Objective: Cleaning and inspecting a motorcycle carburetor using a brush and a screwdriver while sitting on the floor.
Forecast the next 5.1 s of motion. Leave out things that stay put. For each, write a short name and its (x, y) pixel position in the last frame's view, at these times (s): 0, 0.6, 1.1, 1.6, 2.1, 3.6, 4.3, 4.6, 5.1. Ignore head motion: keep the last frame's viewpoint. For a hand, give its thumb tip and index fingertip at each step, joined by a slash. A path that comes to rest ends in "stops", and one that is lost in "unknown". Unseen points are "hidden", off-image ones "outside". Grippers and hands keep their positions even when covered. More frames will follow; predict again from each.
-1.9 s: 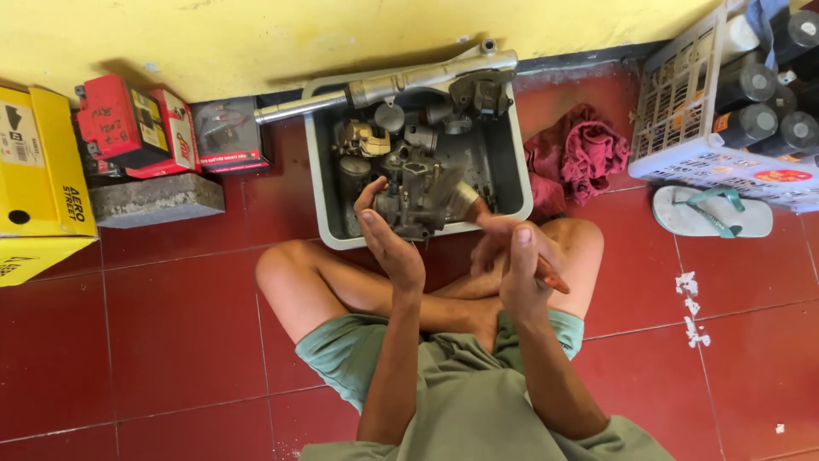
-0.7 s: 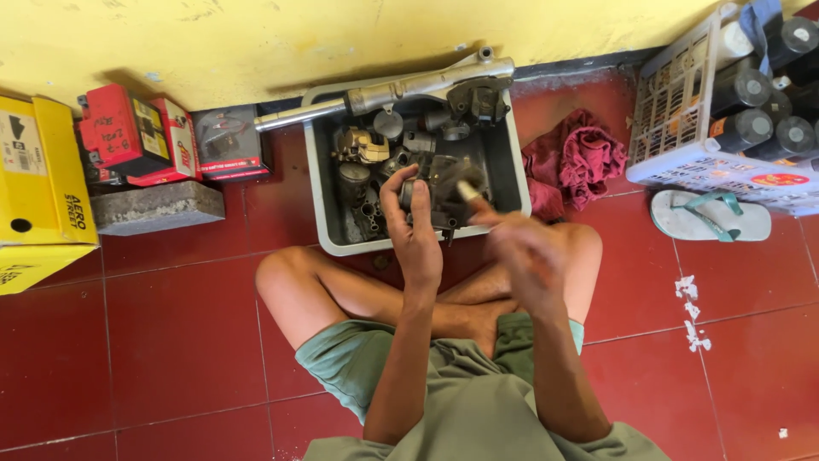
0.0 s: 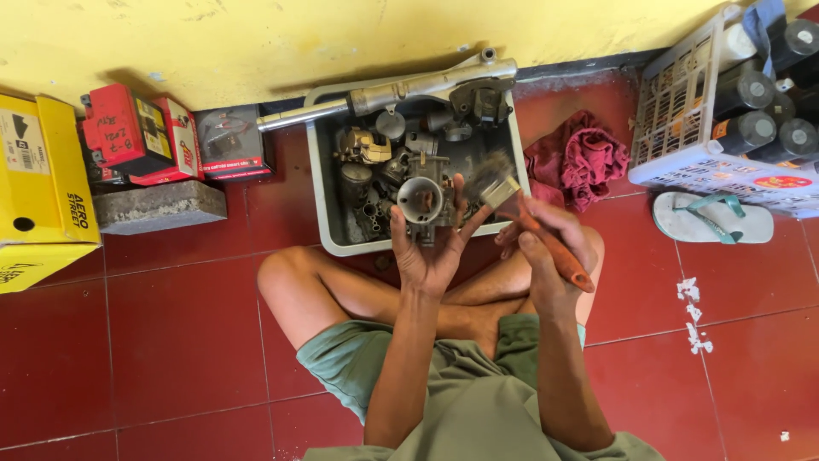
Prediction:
grey metal carburetor body: (424, 199) (426, 216) (416, 202) (421, 210) (403, 206) (429, 212) (395, 195) (403, 189) (366, 179)
paintbrush with orange-red handle: (531, 224) (495, 230) (487, 241) (502, 242) (507, 221) (518, 219) (453, 247) (496, 214) (498, 163)
left hand: (390, 206)/(428, 184) (466, 249)/(409, 193) (430, 226)/(396, 184) (378, 219)/(411, 200) (364, 200)/(408, 180) (400, 205)/(430, 195) (382, 196)/(407, 159) (391, 188)/(431, 171) (350, 183)/(385, 168)
right hand: (523, 234)/(530, 199) (523, 219)/(499, 219) (494, 272)/(478, 254) (511, 265)/(513, 244) (505, 248)/(494, 211) (537, 227)/(516, 216) (474, 270)/(455, 264) (505, 218)/(486, 212) (489, 157)/(494, 160)

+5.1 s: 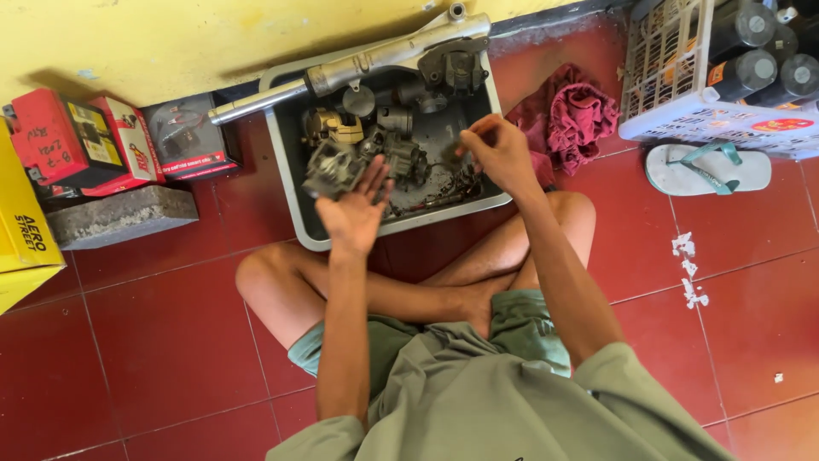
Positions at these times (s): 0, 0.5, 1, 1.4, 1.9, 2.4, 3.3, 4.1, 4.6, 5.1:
grey metal carburetor body: (335, 170) (306, 195) (290, 205) (266, 215) (265, 215) (310, 185) (520, 90) (536, 165) (462, 155) (450, 200)
paintbrush with orange-red handle: (468, 145) (415, 105) (506, 156) stops
long black-handled screwdriver: hidden hidden hidden hidden hidden hidden hidden (553, 195) (504, 167) (526, 200)
crimson cloth rag: (567, 120) (567, 120) (567, 120) (567, 120) (567, 120) (567, 120) (570, 33) (626, 81) stops
left hand: (319, 176)/(354, 157) (293, 192)/(325, 172) (277, 209)/(301, 184) (265, 216)/(280, 197) (268, 215)/(281, 201) (295, 192)/(321, 166) (518, 84)/(539, 73) (539, 159)/(558, 151) (451, 143)/(477, 133) (441, 191)/(462, 179)
right hand: (462, 135)/(468, 138) (443, 123)/(443, 109) (370, 171)/(366, 163) (347, 209)/(354, 184) (387, 191)/(400, 177) (383, 167)/(394, 143) (554, 99)/(596, 53) (556, 192)/(563, 189) (508, 171)/(513, 167) (519, 206)/(522, 193)

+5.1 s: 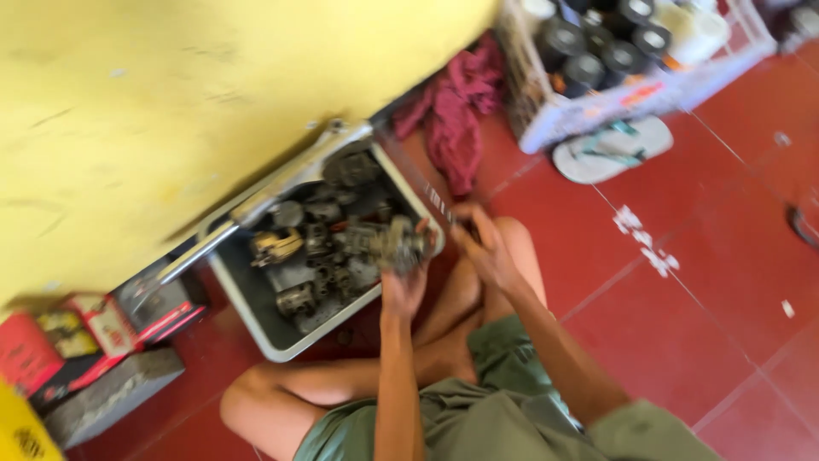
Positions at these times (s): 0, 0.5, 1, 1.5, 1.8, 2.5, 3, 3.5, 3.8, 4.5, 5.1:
grey metal carburetor body: (398, 246) (332, 227) (302, 252) (325, 253) (323, 245) (339, 244) (340, 246) (336, 246) (339, 244) (337, 245) (319, 255)
long black-handled screwdriver: (458, 223) (418, 268) (423, 291) (439, 284) (439, 282) (441, 279) (451, 240) (448, 261) (449, 255) (439, 261) (438, 251)
left hand: (386, 241)/(402, 224) (323, 241)/(311, 213) (286, 253)/(293, 224) (316, 259)/(303, 226) (306, 255)/(318, 231) (335, 242)/(348, 238) (319, 248)/(341, 239) (324, 249)/(333, 225) (327, 249)/(337, 222) (320, 255)/(333, 231) (305, 265)/(319, 248)
right hand: (454, 231)/(453, 218) (433, 278)/(420, 268) (438, 300)/(424, 288) (451, 292)/(441, 282) (450, 286)/(439, 285) (452, 272)/(440, 285) (478, 248)/(500, 220) (484, 277)/(505, 251) (485, 265)/(508, 246) (471, 255)/(478, 263) (466, 234)/(469, 247)

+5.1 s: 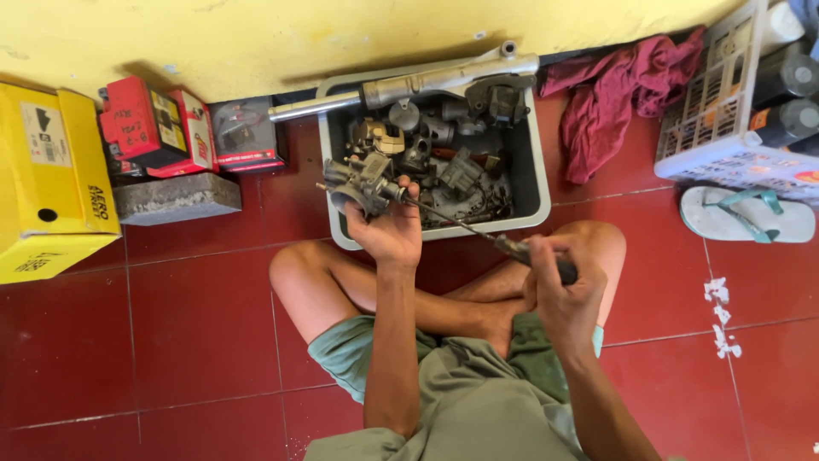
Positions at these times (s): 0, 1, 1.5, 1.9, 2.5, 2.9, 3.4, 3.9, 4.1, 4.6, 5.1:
grey metal carburetor body: (363, 184) (384, 183) (373, 179) (374, 180) (371, 182) (376, 184) (371, 184) (371, 186) (371, 184) (367, 182) (366, 179)
long black-handled screwdriver: (496, 241) (515, 234) (498, 212) (491, 196) (484, 193) (484, 185) (484, 182) (478, 185) (483, 180) (534, 180) (538, 178)
left hand: (345, 187)/(366, 177) (380, 183)/(393, 183) (370, 179)/(381, 179) (368, 173)/(377, 171) (362, 175)/(376, 173) (375, 179)/(383, 176) (369, 179)/(379, 177) (369, 180)/(379, 178) (366, 180)/(375, 179) (351, 185)/(371, 167) (351, 170)/(358, 162)
right hand: (538, 239)/(531, 254) (553, 248)/(581, 243) (559, 216)/(533, 205) (545, 190)/(528, 192) (519, 196)/(516, 181) (543, 166)/(522, 179) (513, 180)/(511, 165) (518, 170)/(508, 185) (513, 180)/(522, 167) (581, 185)/(599, 168) (585, 191)/(586, 204)

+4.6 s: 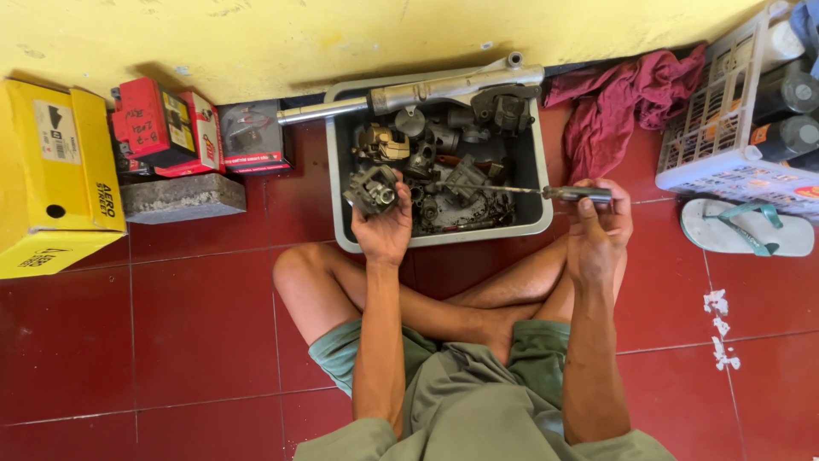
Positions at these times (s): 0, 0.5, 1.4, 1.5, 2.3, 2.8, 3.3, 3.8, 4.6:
grey metal carburetor body: (372, 191) (372, 187) (427, 194) (429, 195) (455, 227) (450, 217) (423, 196) (389, 186) (389, 184)
long black-handled screwdriver: (537, 192) (541, 190) (462, 265) (461, 262) (502, 184) (506, 191) (506, 196) (493, 241) (496, 252)
left hand: (357, 193)/(377, 176) (358, 178)/(365, 171) (437, 193)/(416, 166) (435, 196)/(418, 165) (473, 236)/(426, 214) (465, 218)/(430, 192) (428, 188)/(425, 174) (369, 182)/(396, 165) (375, 178)/(407, 162)
right hand: (584, 198)/(602, 182) (587, 204)/(588, 217) (448, 282)/(450, 272) (451, 281)/(450, 271) (478, 224)/(484, 224) (478, 208)/(479, 216) (473, 207)/(487, 219) (503, 253)/(499, 246) (508, 269)/(523, 258)

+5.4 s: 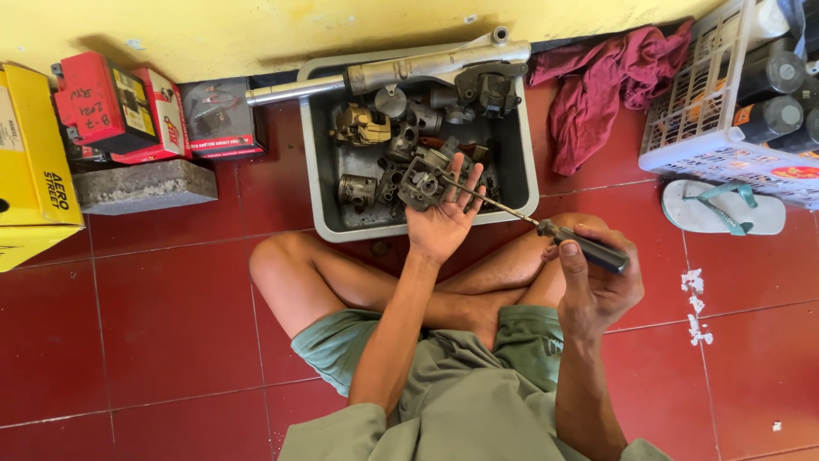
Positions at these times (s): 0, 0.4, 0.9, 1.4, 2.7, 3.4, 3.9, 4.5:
grey metal carburetor body: (425, 181) (423, 179) (427, 177) (423, 177) (415, 179) (418, 164) stops
long black-handled screwdriver: (539, 224) (539, 225) (512, 231) (494, 221) (531, 214) (520, 196) stops
left hand: (416, 177)/(444, 157) (411, 174)/(448, 155) (413, 172)/(452, 153) (412, 175)/(447, 156) (413, 176)/(427, 166) (437, 186)/(402, 148) stops
right hand: (567, 241)/(583, 234) (567, 243)/(583, 236) (517, 250)/(554, 245) (492, 226)/(521, 230) (551, 216)/(546, 211) (556, 196)/(546, 193) (561, 196)/(559, 179) (561, 180)/(542, 190)

